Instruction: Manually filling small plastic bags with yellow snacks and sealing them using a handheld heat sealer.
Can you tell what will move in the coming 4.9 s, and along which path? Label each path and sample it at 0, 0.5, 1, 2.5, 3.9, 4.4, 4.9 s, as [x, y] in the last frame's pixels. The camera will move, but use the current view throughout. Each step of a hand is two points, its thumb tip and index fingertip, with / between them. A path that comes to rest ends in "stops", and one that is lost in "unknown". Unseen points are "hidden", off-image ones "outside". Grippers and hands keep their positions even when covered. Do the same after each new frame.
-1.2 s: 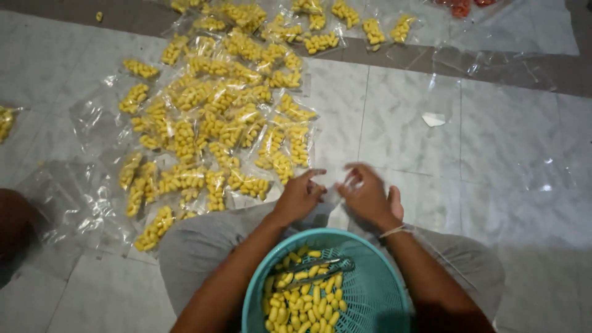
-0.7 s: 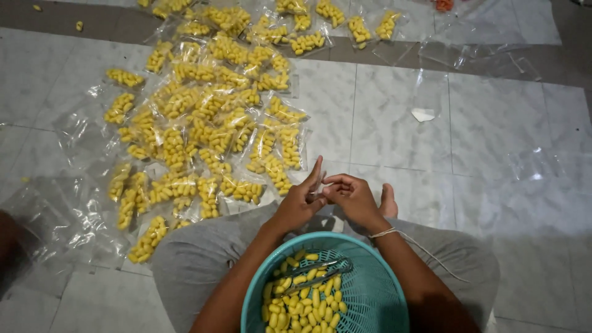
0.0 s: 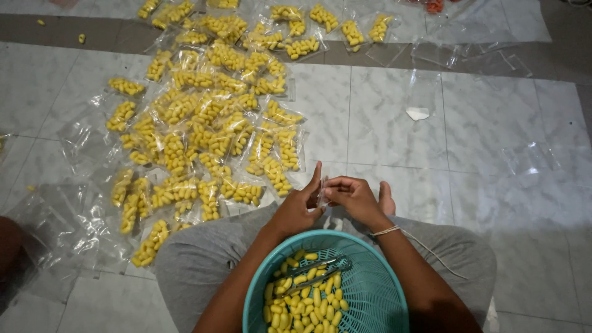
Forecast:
small clear plastic bag: [327, 201] [326, 204] [327, 203] [327, 202] [324, 208] [324, 208] [328, 213]
metal tongs: [314, 274] [314, 274] [314, 274] [320, 293] [377, 199] [375, 203] [365, 206]
left hand: [321, 209]/[320, 164] [330, 209]/[319, 159] [334, 213]/[322, 167] [336, 210]/[321, 179] [335, 206]/[318, 179] [336, 212]/[317, 186] [336, 220]/[324, 190]
right hand: [325, 191]/[324, 186] [326, 193]/[324, 190] [331, 193]/[330, 189] [331, 307]/[313, 283] [388, 205]/[381, 201] [390, 210]/[381, 207] [378, 212]/[374, 207]

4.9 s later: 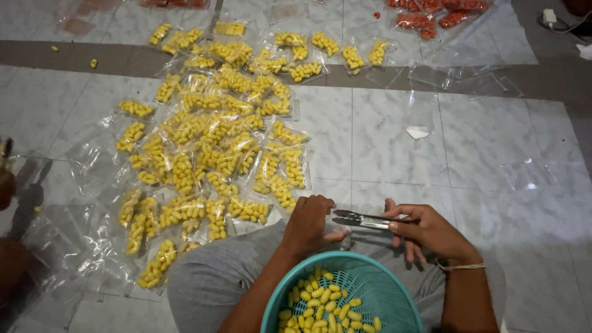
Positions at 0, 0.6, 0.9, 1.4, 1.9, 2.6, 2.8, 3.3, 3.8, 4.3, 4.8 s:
small clear plastic bag: [337, 228] [339, 228] [336, 226] [338, 225] [337, 229] [337, 227] [328, 222] stops
metal tongs: [374, 220] [356, 221] [337, 219] [344, 214] [340, 221] [345, 216] [375, 201] [361, 293] [387, 281] [380, 245] [346, 294]
left hand: [344, 234]/[332, 205] [345, 239]/[332, 208] [346, 244]/[332, 205] [337, 231]/[331, 202] [344, 233]/[334, 214] [343, 230]/[329, 211] [339, 222]/[325, 205] [337, 217]/[332, 196] [337, 223]/[338, 203] [341, 229]/[340, 201] [338, 229]/[336, 195]
right hand: [388, 225]/[383, 221] [368, 230]/[367, 218] [334, 227]/[337, 216] [342, 225]/[348, 206] [333, 239]/[334, 210] [345, 223]/[346, 206] [404, 191]/[402, 184] [361, 306]/[361, 282] [412, 286]/[421, 271] [393, 254]/[406, 244] [347, 302]/[345, 285]

